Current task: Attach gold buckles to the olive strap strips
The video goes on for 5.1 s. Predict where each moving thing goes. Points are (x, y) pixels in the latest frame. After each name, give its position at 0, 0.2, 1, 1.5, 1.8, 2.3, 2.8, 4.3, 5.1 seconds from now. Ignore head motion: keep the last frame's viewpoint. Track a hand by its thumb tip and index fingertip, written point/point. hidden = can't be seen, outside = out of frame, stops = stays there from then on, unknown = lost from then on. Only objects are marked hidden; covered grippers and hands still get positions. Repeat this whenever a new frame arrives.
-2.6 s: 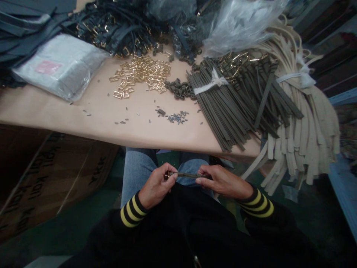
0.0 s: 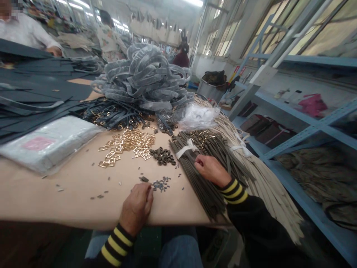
olive strap strip: (200, 165) (173, 223) outside (160, 265) outside (157, 265) (158, 265) (176, 230) (169, 244)
small olive keeper loop: hidden hidden hidden hidden hidden hidden hidden (165, 193) (166, 243)
left hand: (152, 191)/(153, 187) (158, 206)/(161, 211) (160, 251)/outside (157, 267)/(163, 258) outside (152, 247)/(153, 248) (145, 241)/(146, 245) (166, 192)/(162, 195) (167, 246)/(165, 239)
right hand: (196, 165)/(196, 169) (186, 233)/(189, 240) outside (159, 267)/(161, 265) (158, 262)/(162, 260) (158, 267)/(159, 263) outside/(159, 266) (177, 232)/(180, 247) (172, 248)/(176, 266)

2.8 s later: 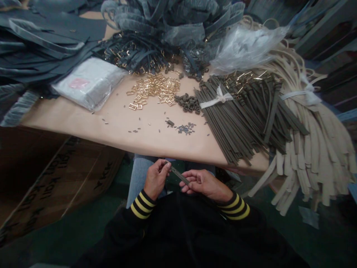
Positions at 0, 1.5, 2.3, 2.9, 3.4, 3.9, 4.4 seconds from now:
olive strap strip: (181, 177) (197, 158) (191, 165) (187, 163) (195, 145) (199, 144) (201, 157)
small olive keeper loop: hidden (189, 128) (189, 164) (184, 161) hidden hidden hidden
gold buckle: hidden hidden hidden hidden hidden (178, 102) (191, 160)
left hand: (171, 163)/(171, 166) (190, 126)/(186, 130) (189, 166)/(188, 162) (182, 155)/(182, 163) (173, 102)/(176, 106) (179, 105)/(180, 109) (196, 157)/(191, 161)
right hand: (185, 187)/(181, 179) (199, 159)/(200, 169) (194, 168)/(197, 178) (189, 166)/(190, 172) (196, 146)/(196, 152) (199, 146)/(199, 151) (195, 163)/(193, 160)

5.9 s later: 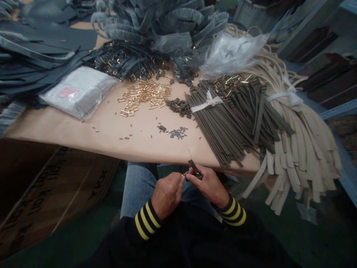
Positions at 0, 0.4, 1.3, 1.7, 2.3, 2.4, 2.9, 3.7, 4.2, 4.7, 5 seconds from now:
olive strap strip: (196, 170) (194, 178) (194, 174) (192, 171) (190, 183) (192, 183) (185, 185) (179, 176) (179, 177) (181, 180) (185, 184)
gold buckle: (185, 175) (184, 176) (184, 179) (182, 178) (185, 182) (187, 181) (185, 182) (186, 185) (184, 183) (186, 183) (190, 186)
left hand: (183, 179)/(183, 187) (184, 176)/(184, 189) (186, 176)/(184, 180) (182, 175)/(180, 179) (186, 178)/(185, 186) (188, 180)/(188, 188) (186, 177)/(183, 181) (182, 174)/(178, 177) (184, 177)/(180, 178) (184, 181)/(187, 183) (183, 185)/(190, 183)
right hand: (187, 175)/(190, 178) (188, 181)/(184, 177) (186, 179)/(190, 184) (193, 174)/(192, 180) (191, 183)/(190, 189) (190, 182)/(189, 188) (186, 182)/(184, 181) (186, 185)/(183, 186) (186, 183)/(186, 181) (184, 182)/(186, 184) (186, 184)/(189, 185)

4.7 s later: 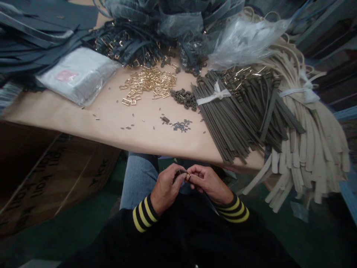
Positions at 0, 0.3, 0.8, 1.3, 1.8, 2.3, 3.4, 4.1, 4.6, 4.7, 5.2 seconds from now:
olive strap strip: (182, 173) (187, 178) (187, 187) (184, 188) (188, 177) (188, 180) (187, 187) (191, 163) (185, 161) (185, 161) (190, 170)
gold buckle: (187, 176) (191, 179) (186, 186) (183, 184) (182, 179) (184, 180) (184, 186) hidden hidden hidden (181, 170)
small olive keeper loop: hidden hidden hidden hidden hidden hidden hidden hidden (187, 116) (181, 136) (186, 169)
left hand: (185, 175)/(188, 177) (185, 178)/(192, 176) (185, 187)/(182, 189) (185, 182)/(177, 181) (182, 177)/(177, 179) (184, 180)/(181, 176) (184, 186)/(174, 181) (178, 162)/(176, 172) (173, 160)/(170, 169) (173, 160)/(170, 169) (180, 168)/(177, 176)
right hand: (185, 176)/(187, 177) (187, 178)/(190, 179) (183, 188)/(185, 187) (181, 184)/(184, 185) (185, 180)/(179, 180) (186, 182)/(184, 184) (190, 188)/(188, 188) (190, 134)/(187, 133) (187, 118)/(185, 118) (183, 137)/(181, 135) (187, 172)/(186, 169)

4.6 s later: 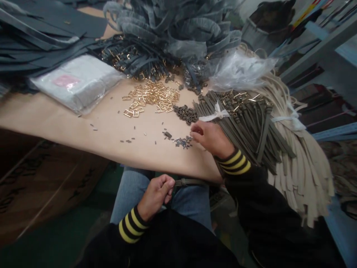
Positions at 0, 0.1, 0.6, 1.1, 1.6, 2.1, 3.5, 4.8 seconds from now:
olive strap strip: (189, 182) (188, 182) (194, 192) (186, 198) (186, 203) (182, 199) (183, 205) (188, 210)
gold buckle: hidden hidden (184, 192) (183, 198) (185, 201) (179, 200) (175, 204) (175, 207)
small olive keeper loop: (191, 133) (186, 155) (190, 191) (187, 196) (188, 197) hidden hidden hidden
left hand: (177, 179)/(172, 189) (177, 180)/(172, 188) (184, 190)/(180, 198) (186, 192)/(184, 202) (184, 194)/(183, 195) (188, 203)/(183, 198) (185, 204)/(184, 206) (182, 208)/(183, 209)
right hand: (192, 136)/(189, 135) (189, 156)/(185, 154) (191, 194)/(190, 191) (188, 199)/(187, 194) (188, 202)/(191, 199) (183, 202)/(186, 199) (185, 210)/(186, 212) (189, 214)/(194, 223)

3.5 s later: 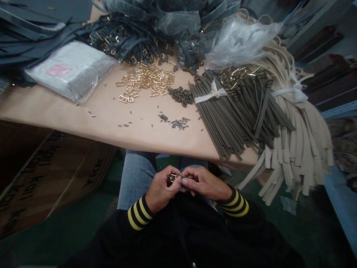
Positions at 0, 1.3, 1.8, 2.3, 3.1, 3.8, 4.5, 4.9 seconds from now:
olive strap strip: (179, 179) (184, 183) (185, 182) (182, 182) (183, 181) (187, 181) (186, 172) (187, 171)
right hand: (181, 182)/(182, 184) (185, 185)/(190, 193) (184, 182)/(192, 190) (182, 182)/(188, 191) (186, 182)/(188, 189) (189, 184)/(189, 193) (186, 176)/(182, 174) (187, 175)/(183, 175)

